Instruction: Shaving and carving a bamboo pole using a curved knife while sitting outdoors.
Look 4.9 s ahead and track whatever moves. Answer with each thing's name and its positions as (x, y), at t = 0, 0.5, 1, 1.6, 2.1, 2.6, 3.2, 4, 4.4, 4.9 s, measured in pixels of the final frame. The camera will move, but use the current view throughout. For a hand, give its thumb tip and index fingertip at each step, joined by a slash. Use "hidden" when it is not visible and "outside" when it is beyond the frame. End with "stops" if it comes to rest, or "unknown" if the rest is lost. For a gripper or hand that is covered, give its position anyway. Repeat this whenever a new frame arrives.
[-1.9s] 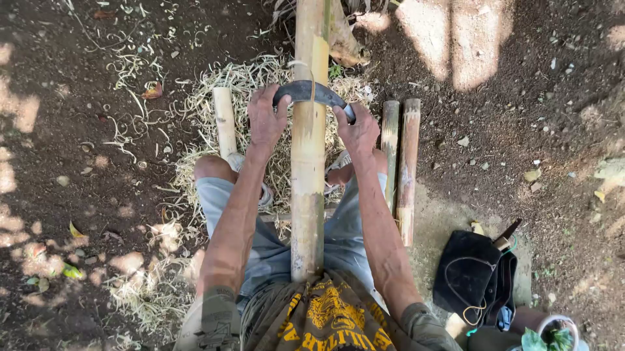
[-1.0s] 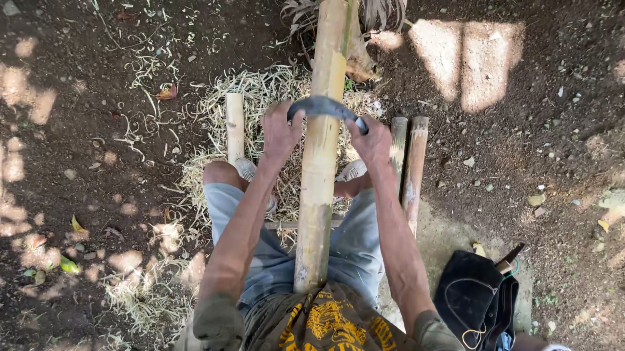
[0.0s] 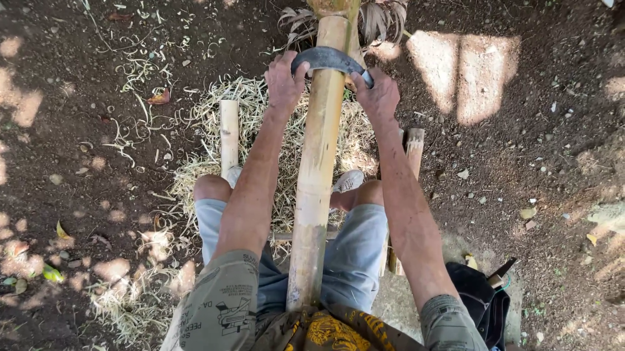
curved sickle knife: (331, 58) (328, 91) (324, 156) (338, 114) (330, 149) (329, 192) (340, 76) (338, 116) (335, 181) (337, 122)
left hand: (304, 66)/(296, 56) (300, 97)/(291, 87) (296, 165)/(285, 154) (311, 118)/(303, 113) (305, 155)/(295, 144) (299, 207)/(292, 192) (307, 82)/(302, 77) (307, 123)/(301, 115) (302, 185)/(295, 178) (302, 131)/(299, 135)
right hand: (352, 75)/(364, 83) (349, 107)/(362, 114) (346, 172)/(359, 174) (356, 131)/(366, 142) (350, 166)/(359, 171) (350, 206)/(360, 202) (366, 93)/(378, 104) (363, 137)/(377, 147) (360, 199)/(372, 204) (365, 138)/(376, 147)

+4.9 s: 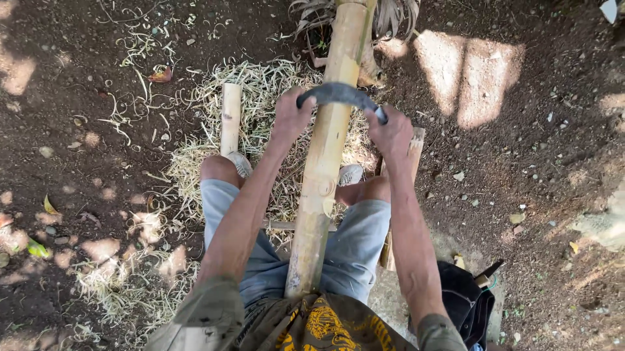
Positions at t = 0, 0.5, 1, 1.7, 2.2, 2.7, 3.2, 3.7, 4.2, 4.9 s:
curved sickle knife: (344, 93) (348, 43) (350, 51) (362, 43) (356, 61) (353, 100) (344, 162) (351, 146) (361, 66) (354, 90)
left hand: (310, 99)/(307, 104) (317, 48)/(312, 48) (321, 56)/(314, 52) (336, 43)/(333, 42) (330, 63)/(324, 57) (330, 97)/(320, 96) (315, 161)/(311, 157) (319, 145)/(312, 143) (330, 65)/(324, 60) (325, 89)/(326, 78)
right hand: (368, 111)/(378, 120) (370, 63)/(381, 74) (372, 69)/(383, 80) (364, 57)/(376, 45) (358, 72)/(374, 63) (354, 111)/(371, 100) (346, 172)/(363, 162) (354, 158)/(366, 142) (365, 78)/(381, 67) (360, 104)/(376, 98)

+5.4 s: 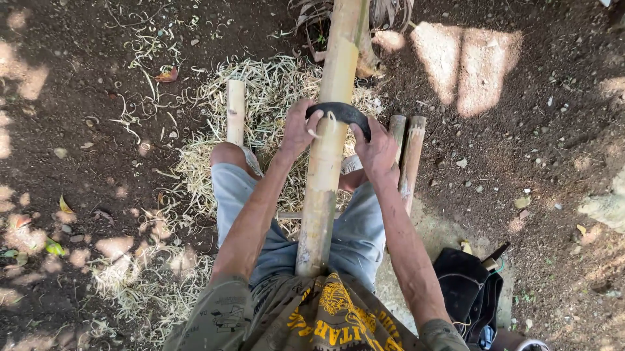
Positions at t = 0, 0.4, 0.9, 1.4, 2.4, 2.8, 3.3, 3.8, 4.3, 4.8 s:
curved sickle knife: (348, 113) (341, 164) (343, 101) (343, 42) (333, 99) (330, 169) (340, 178) (350, 163) (343, 152) (342, 104)
long thick bamboo pole: (329, 137) (329, 137) (329, 137) (329, 137) (329, 137) (329, 137) (326, 153) (334, 160) (333, 157) (318, 149)
left hand: (321, 109)/(313, 111) (309, 169)/(305, 167) (314, 106)/(307, 112) (315, 48)/(303, 55) (304, 104)/(298, 107) (294, 172)/(286, 166) (311, 242)/(303, 218) (341, 258)/(320, 232) (344, 247)/(315, 217) (318, 99)/(310, 82)
right hand: (353, 124)/(369, 116) (346, 175)/(358, 167) (370, 120)/(381, 125) (368, 59)/(381, 61) (357, 122)/(371, 121) (348, 189)/(366, 187) (367, 219)/(375, 217) (372, 217)/(362, 228) (366, 199)/(358, 205) (360, 132)/(364, 137)

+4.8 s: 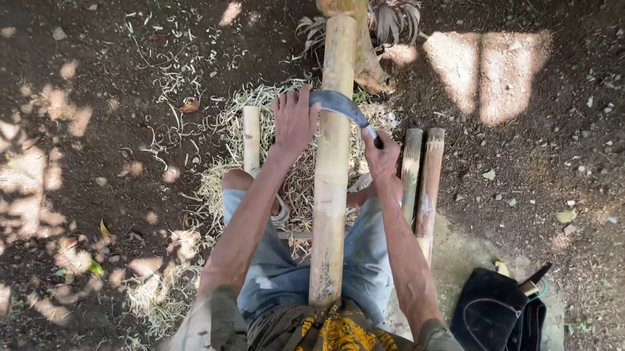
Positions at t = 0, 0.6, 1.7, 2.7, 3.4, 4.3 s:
curved sickle knife: (344, 104) (340, 40) (339, 89) (337, 176) (341, 106) (344, 62)
left hand: (316, 102)/(309, 86) (310, 49)/(300, 39) (310, 96)/(300, 90) (311, 182)/(297, 177) (316, 113)/(305, 108) (317, 76)/(309, 74)
right hand: (365, 131)/(371, 136) (362, 59)/(369, 59) (360, 107)/(369, 107) (359, 185)/(374, 183) (358, 119)/(367, 121) (362, 75)/(374, 84)

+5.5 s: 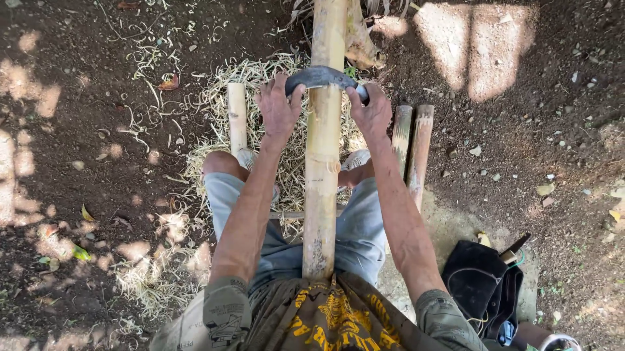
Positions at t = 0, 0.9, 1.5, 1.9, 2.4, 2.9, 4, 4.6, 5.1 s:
curved sickle knife: (328, 76) (328, 139) (334, 35) (332, 37) (330, 80) (328, 140) (332, 33) (329, 75) (323, 147)
left hand: (302, 84)/(288, 78) (301, 150)/(287, 149) (307, 45)/(292, 39) (307, 47)/(290, 41) (303, 89)/(290, 83) (298, 156)/(287, 156) (299, 45)/(291, 43) (296, 89)/(288, 86) (291, 160)/(281, 151)
right hand: (347, 87)/(363, 96) (349, 148)/(363, 156) (354, 49)/(368, 61) (351, 50)/(362, 58) (348, 93)/(361, 100) (350, 152)/(363, 157) (356, 48)/(371, 61) (352, 88)/(365, 91) (350, 160)/(362, 164)

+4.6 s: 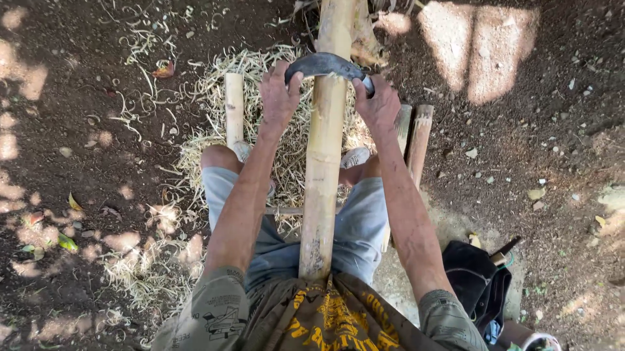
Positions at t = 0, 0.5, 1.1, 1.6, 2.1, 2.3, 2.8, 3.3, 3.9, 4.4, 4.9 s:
curved sickle knife: (332, 64) (323, 138) (331, 90) (334, 30) (334, 37) (334, 56) (328, 109) (335, 161) (345, 58) (354, 30) (351, 68)
left hand: (298, 77)/(290, 73) (290, 149)/(280, 139) (292, 105)/(292, 109) (301, 45)/(292, 39) (301, 51)/(295, 50) (301, 69)/(295, 66) (296, 122)/(285, 110) (298, 173)/(294, 167) (310, 69)/(310, 66) (328, 38)/(324, 27) (326, 71)/(325, 65)
right hand: (355, 80)/(368, 83) (349, 152)/(361, 157) (357, 102)/(372, 116) (360, 50)/(373, 59) (360, 54)/(374, 62) (361, 72)/(374, 80) (354, 125)/(368, 130) (361, 176)/(375, 179) (381, 79)/(386, 83) (360, 45)/(377, 40) (356, 81)/(374, 85)

